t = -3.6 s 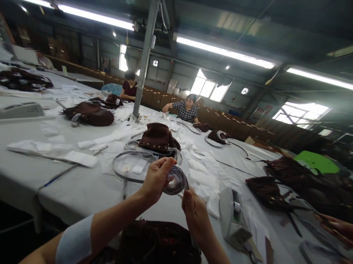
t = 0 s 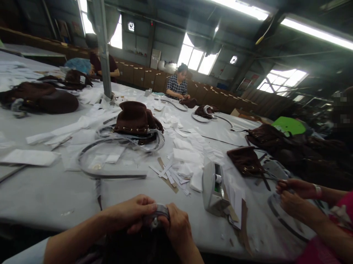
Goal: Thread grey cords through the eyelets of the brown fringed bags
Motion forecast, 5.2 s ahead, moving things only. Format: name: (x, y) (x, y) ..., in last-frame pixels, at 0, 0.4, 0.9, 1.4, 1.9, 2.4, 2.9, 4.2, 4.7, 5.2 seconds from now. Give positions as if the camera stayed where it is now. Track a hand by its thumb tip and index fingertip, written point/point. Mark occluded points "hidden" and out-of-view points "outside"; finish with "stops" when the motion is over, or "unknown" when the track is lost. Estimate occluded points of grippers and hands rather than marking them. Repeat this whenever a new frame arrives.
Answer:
long grey wrapped bag strap: (158, 215) (154, 207) (162, 205) (169, 204) (167, 196) (172, 204) (173, 209) (159, 219) (160, 222) (159, 230)
brown and white cardboard strip: hidden hidden (171, 178) (185, 175) (179, 205) (172, 211) (164, 199) (163, 213) (163, 217) (162, 216)
left hand: (158, 206)/(154, 217) (154, 197)/(149, 211) unknown
right hand: (160, 218)/(163, 215) (177, 176)/(174, 178) (172, 181)/(172, 179) (190, 179)/(189, 183) (185, 207)/(183, 215) (173, 211)/(167, 217) (169, 212)/(163, 215) (170, 223)/(165, 218) (168, 231)/(165, 215) (164, 232)/(159, 225)

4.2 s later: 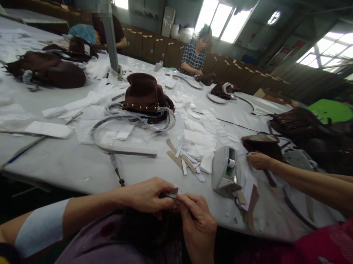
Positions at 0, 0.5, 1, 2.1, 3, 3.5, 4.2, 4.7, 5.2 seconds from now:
long grey wrapped bag strap: (170, 197) (171, 201) (170, 206) (172, 199) (175, 206) (178, 206) (172, 202) (172, 196) (172, 194)
brown and white cardboard strip: (174, 192) (174, 196) (173, 194) (172, 199) (175, 204) (173, 205) (171, 205) (174, 202) (174, 201)
left hand: (176, 204)/(174, 209) (175, 204)/(176, 210) (175, 195)/(171, 204) (171, 204)/(176, 205) (175, 200)/(174, 204) (178, 202)/(173, 207) (173, 202)/(173, 205) (169, 207)/(174, 193) (169, 205)/(173, 200)
right hand: (180, 202)/(176, 196) (178, 208)/(175, 194) (174, 208)/(169, 201) (179, 201)/(174, 200) (196, 203)/(190, 195) unknown

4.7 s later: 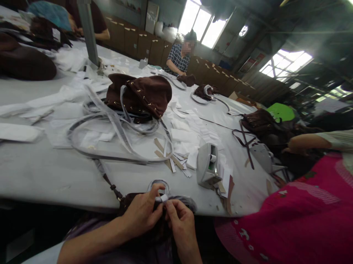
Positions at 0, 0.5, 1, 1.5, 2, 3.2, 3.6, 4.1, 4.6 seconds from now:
long grey wrapped bag strap: (162, 193) (161, 191) (167, 188) (169, 197) (157, 186) (176, 204) stops
brown and white cardboard strip: (164, 198) (163, 197) (169, 195) (167, 195) (150, 189) hidden (180, 209) stops
short brown strap in translucent sleeve: (103, 172) (103, 172) (103, 172) (103, 172) (100, 166) (100, 172) (132, 153) (142, 169) (145, 170)
left hand: (160, 203)/(164, 190) (160, 202)/(164, 196) (165, 201)/(168, 193) (165, 189)/(162, 190) (115, 157)/(119, 160) (86, 177)/(100, 180) (122, 158)/(129, 164) (138, 174)/(145, 172) (141, 184)/(146, 185)
right hand: (168, 199)/(164, 208) (164, 197)/(163, 207) (170, 200)/(177, 198) (165, 200)/(174, 193) (149, 192)/(154, 182) (90, 192)/(91, 181) (131, 196)/(131, 189) (137, 194)/(134, 189) (142, 189)/(139, 183)

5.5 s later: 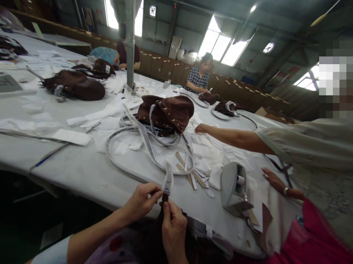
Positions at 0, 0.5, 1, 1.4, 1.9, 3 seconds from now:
left hand: (161, 193)/(161, 197) (159, 196)/(158, 201) (161, 192)/(163, 195) (158, 193)/(159, 199) (159, 204)/(161, 210) (166, 210)/(163, 204)
right hand: (167, 202)/(161, 201) (167, 202)/(162, 200) (167, 203)/(162, 199) (167, 203)/(161, 199) (169, 203)/(171, 194) (170, 196)/(166, 200)

